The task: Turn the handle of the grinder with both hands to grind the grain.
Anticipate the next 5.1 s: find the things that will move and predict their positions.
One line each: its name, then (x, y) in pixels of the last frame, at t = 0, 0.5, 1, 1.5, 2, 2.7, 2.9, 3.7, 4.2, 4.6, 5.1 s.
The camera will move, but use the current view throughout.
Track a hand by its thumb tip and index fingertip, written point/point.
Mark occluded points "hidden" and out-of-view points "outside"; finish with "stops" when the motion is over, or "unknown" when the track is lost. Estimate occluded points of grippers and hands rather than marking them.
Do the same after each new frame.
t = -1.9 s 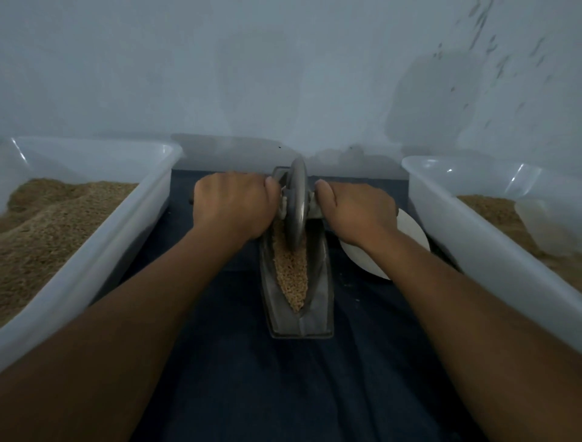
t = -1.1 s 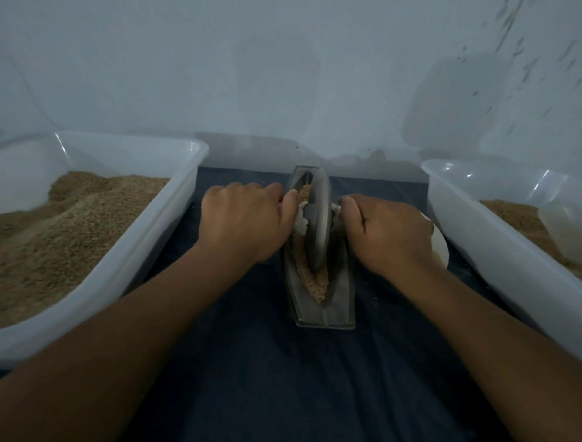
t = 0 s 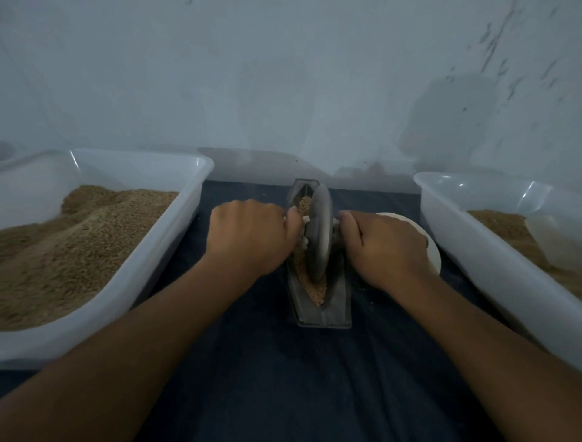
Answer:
metal grinding wheel with wooden handles: (320, 232) (315, 223) (315, 204) (320, 230) (314, 226) (314, 206) (316, 222) (316, 217) (316, 207) (316, 233) (318, 227)
left hand: (294, 204)/(267, 236) (286, 195)/(269, 222) (287, 174)/(276, 194) (295, 198)/(270, 230) (288, 204)/(268, 224) (284, 183)/(274, 194) (286, 194)/(270, 217) (291, 185)/(279, 203) (288, 182)/(280, 203) (291, 204)/(269, 237) (293, 196)/(274, 221)
right hand: (349, 211)/(352, 240) (342, 201)/(343, 226) (332, 182)/(329, 177) (347, 208)/(351, 238) (340, 203)/(347, 233) (331, 185)/(328, 192) (341, 199)/(346, 223) (337, 193)/(329, 203) (335, 187)/(337, 207) (345, 207)/(351, 236) (341, 204)/(345, 230)

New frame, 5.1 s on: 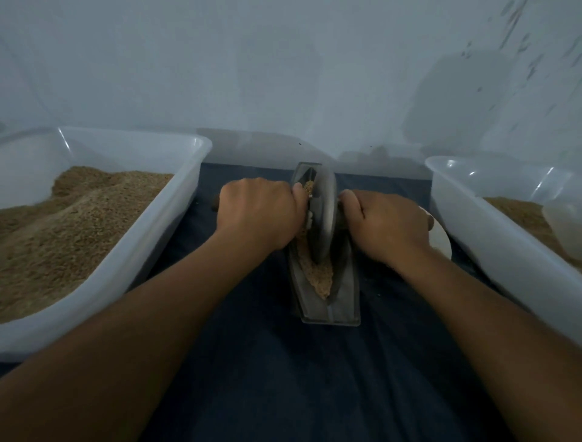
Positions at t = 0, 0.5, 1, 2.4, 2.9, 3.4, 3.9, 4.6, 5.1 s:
metal grinding wheel with wooden handles: (324, 214) (322, 188) (322, 214) (321, 198) (323, 226) (322, 199) (319, 185) (320, 222) (320, 206)
left hand: (297, 179)/(277, 207) (299, 159)/(288, 158) (300, 183)/(278, 210) (292, 172)/(284, 192) (295, 194)/(271, 224) (296, 165)/(284, 170) (294, 157)/(288, 150) (290, 193)/(273, 209) (294, 171)/(280, 184)
right hand: (349, 189)/(352, 217) (341, 166)/(334, 175) (352, 188)/(358, 220) (344, 172)/(342, 187) (357, 202)/(361, 234) (344, 175)/(338, 187) (335, 161)/(331, 166) (347, 198)/(352, 224) (341, 177)/(333, 181)

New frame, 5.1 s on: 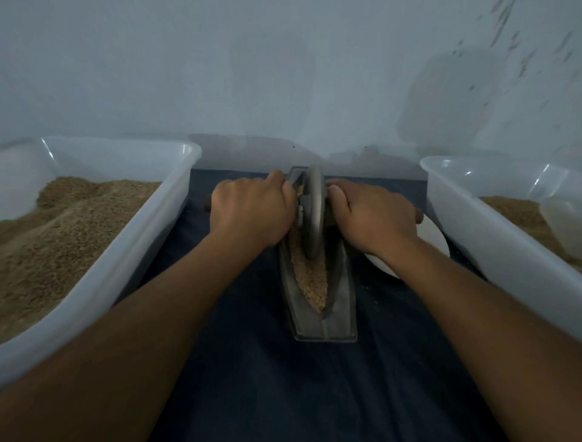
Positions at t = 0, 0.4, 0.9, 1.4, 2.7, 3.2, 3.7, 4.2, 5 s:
metal grinding wheel with wooden handles: (314, 211) (315, 190) (315, 213) (320, 233) (313, 211) (316, 223) (310, 190) (317, 193) (316, 220)
left hand: (285, 176)/(272, 191) (291, 161)/(283, 155) (285, 180)/(271, 198) (290, 198)/(273, 212) (282, 180)/(270, 195) (286, 192)/(274, 202) (285, 166)/(280, 155) (290, 166)/(279, 170) (288, 189)/(275, 199)
right hand: (334, 182)/(326, 185) (332, 167)/(326, 177) (338, 182)/(345, 215) (348, 205)/(344, 224) (337, 183)/(344, 213) (344, 197)/(343, 220) (328, 166)/(323, 170) (338, 174)/(340, 199) (342, 193)/(337, 206)

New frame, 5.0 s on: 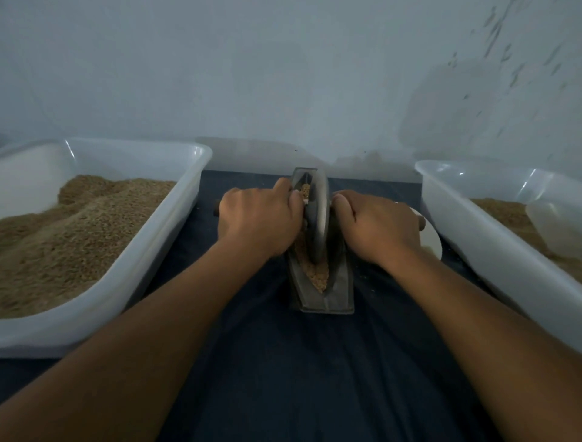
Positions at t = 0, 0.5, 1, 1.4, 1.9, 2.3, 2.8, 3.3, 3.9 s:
metal grinding wheel with wooden handles: (318, 215) (317, 191) (320, 180) (314, 181) (320, 197) (321, 218) (326, 223) (326, 225) (317, 206)
left hand: (294, 186)/(281, 196) (296, 165)/(287, 163) (297, 155)/(289, 153) (290, 159)/(283, 164) (295, 171)/(284, 185) (296, 188)/(280, 208) (312, 196)/(290, 189) (294, 188)/(276, 201) (293, 173)/(283, 187)
right hand: (342, 191)/(337, 204) (336, 171)/(330, 181) (334, 163)/(332, 180) (333, 163)/(336, 183) (342, 178)/(347, 206) (346, 196)/(354, 225) (351, 203)/(348, 213) (359, 200)/(359, 214) (344, 179)/(342, 196)

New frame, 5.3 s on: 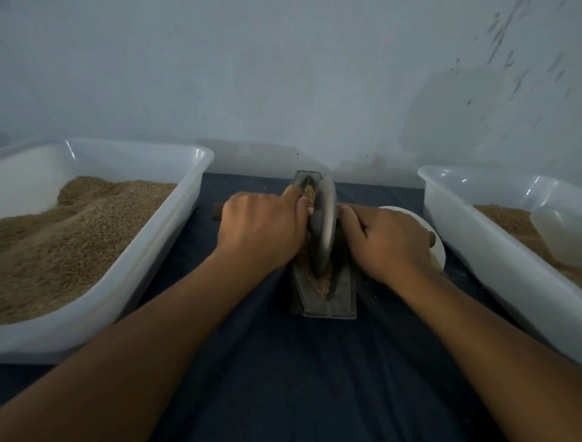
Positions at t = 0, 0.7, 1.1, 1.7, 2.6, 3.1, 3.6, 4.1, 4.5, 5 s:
metal grinding wheel with wooden handles: (324, 225) (320, 191) (322, 211) (321, 221) (320, 201) (323, 225) (315, 205) (319, 201) (322, 223) (320, 220)
left hand: (302, 193)/(288, 204) (300, 167)/(295, 159) (301, 182)/(290, 192) (303, 191)/(294, 205) (302, 171)/(289, 186) (303, 195)/(292, 204) (300, 176)/(297, 169) (303, 167)/(297, 174) (304, 192)/(297, 192) (301, 192)/(288, 199)
right hand: (351, 202)/(345, 224) (337, 171)/(328, 182) (343, 189)/(339, 211) (347, 196)/(345, 221) (342, 180)/(344, 208) (350, 208)/(335, 198) (336, 181)/(326, 177) (338, 180)/(336, 197) (344, 199)/(345, 224) (343, 192)/(333, 206)

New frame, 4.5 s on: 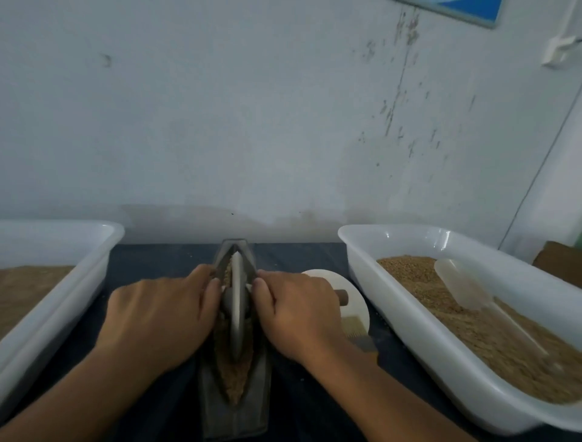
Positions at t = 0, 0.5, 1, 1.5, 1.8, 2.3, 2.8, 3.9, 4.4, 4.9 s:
metal grinding wheel with wooden handles: (237, 303) (239, 297) (241, 266) (241, 290) (240, 307) (237, 277) (243, 271) (239, 279) (237, 271) (233, 297)
left hand: (214, 275)/(211, 271) (216, 270)/(206, 275) (217, 239)/(211, 241) (213, 261)/(202, 264) (210, 278)/(198, 260) (209, 251)/(202, 248) (216, 245)/(205, 253) (212, 252)/(203, 262) (209, 246)/(201, 256) (209, 273)/(203, 279)
right hand: (258, 276)/(264, 300) (257, 269)/(253, 279) (255, 240)/(254, 250) (261, 261)/(269, 290) (267, 281)/(274, 310) (250, 249)/(248, 255) (263, 248)/(271, 276) (257, 251)/(263, 273) (256, 245)/(266, 271) (255, 274)/(265, 290)

